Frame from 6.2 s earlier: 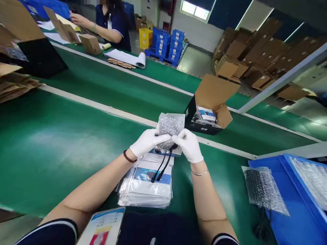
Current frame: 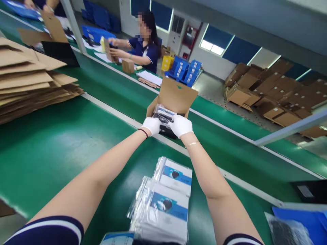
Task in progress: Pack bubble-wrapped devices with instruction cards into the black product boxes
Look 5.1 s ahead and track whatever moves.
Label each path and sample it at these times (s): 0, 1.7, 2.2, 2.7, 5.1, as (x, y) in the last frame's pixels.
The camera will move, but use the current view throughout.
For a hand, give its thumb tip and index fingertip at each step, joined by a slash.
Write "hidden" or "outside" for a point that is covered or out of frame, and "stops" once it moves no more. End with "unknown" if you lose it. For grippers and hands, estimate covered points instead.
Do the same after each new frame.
bubble-wrapped device with black cables: (289, 232) (295, 239) (236, 176) (199, 152) (210, 157)
bagged blue and white instruction card: (175, 176) hidden (203, 165) (184, 167) hidden
right hand: (170, 126)/(174, 124) outside (226, 181)/(234, 162) (192, 159)/(192, 156) (194, 160)/(202, 166)

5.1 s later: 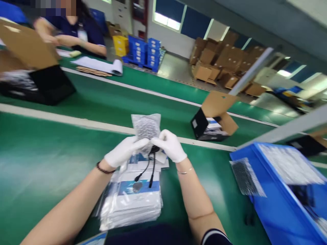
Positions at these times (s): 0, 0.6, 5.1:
bubble-wrapped device with black cables: (147, 130) (148, 131) (143, 101)
left hand: (151, 141)/(150, 144) (150, 141)/(145, 149) unknown
right hand: (149, 139)/(160, 142) (152, 140)/(162, 142) (153, 109)/(155, 106)

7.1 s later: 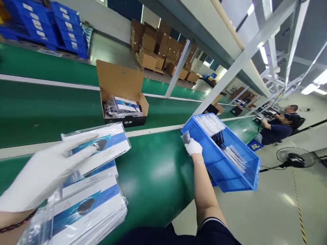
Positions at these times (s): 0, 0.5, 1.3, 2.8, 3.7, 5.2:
bubble-wrapped device with black cables: (186, 138) (57, 147) (48, 150) (20, 202) (84, 142) (108, 129)
bagged blue and white instruction card: (110, 155) (97, 161) (98, 165) (90, 145) (65, 152) hidden
right hand: (186, 145)/(189, 141) (106, 152)/(111, 122) (104, 147)/(122, 147) (119, 131)/(116, 144) (109, 149)/(113, 138) (141, 123)/(133, 133)

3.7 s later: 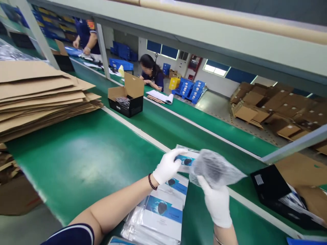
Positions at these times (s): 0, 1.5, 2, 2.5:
bubble-wrapped device with black cables: (216, 170) (235, 171) (215, 161) (158, 101)
bagged blue and white instruction card: (186, 161) (127, 131) (145, 109) (223, 152)
left hand: (181, 162)/(189, 153) (126, 126)/(126, 125) (146, 112)/(144, 110) (144, 123)/(147, 122)
right hand: (199, 176)/(202, 168) (240, 177)/(223, 178) (217, 163)/(215, 158) (160, 108)/(163, 106)

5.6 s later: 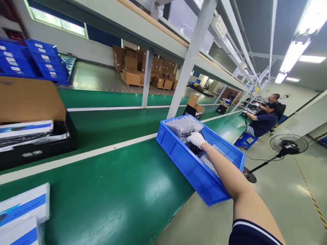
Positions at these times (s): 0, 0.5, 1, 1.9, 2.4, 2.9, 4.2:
bunch of bubble-wrapped devices: (184, 126) (174, 110) (148, 152) (148, 152) (152, 152) stops
bubble-wrapped device with black cables: hidden hidden hidden (130, 166) (78, 164) (64, 162) (72, 155)
right hand: (188, 140)/(188, 142) (193, 104)/(198, 104) (161, 168)/(162, 166) (134, 169)/(142, 151) (95, 168)/(103, 167) (76, 169)/(95, 166) (55, 180)/(62, 168)

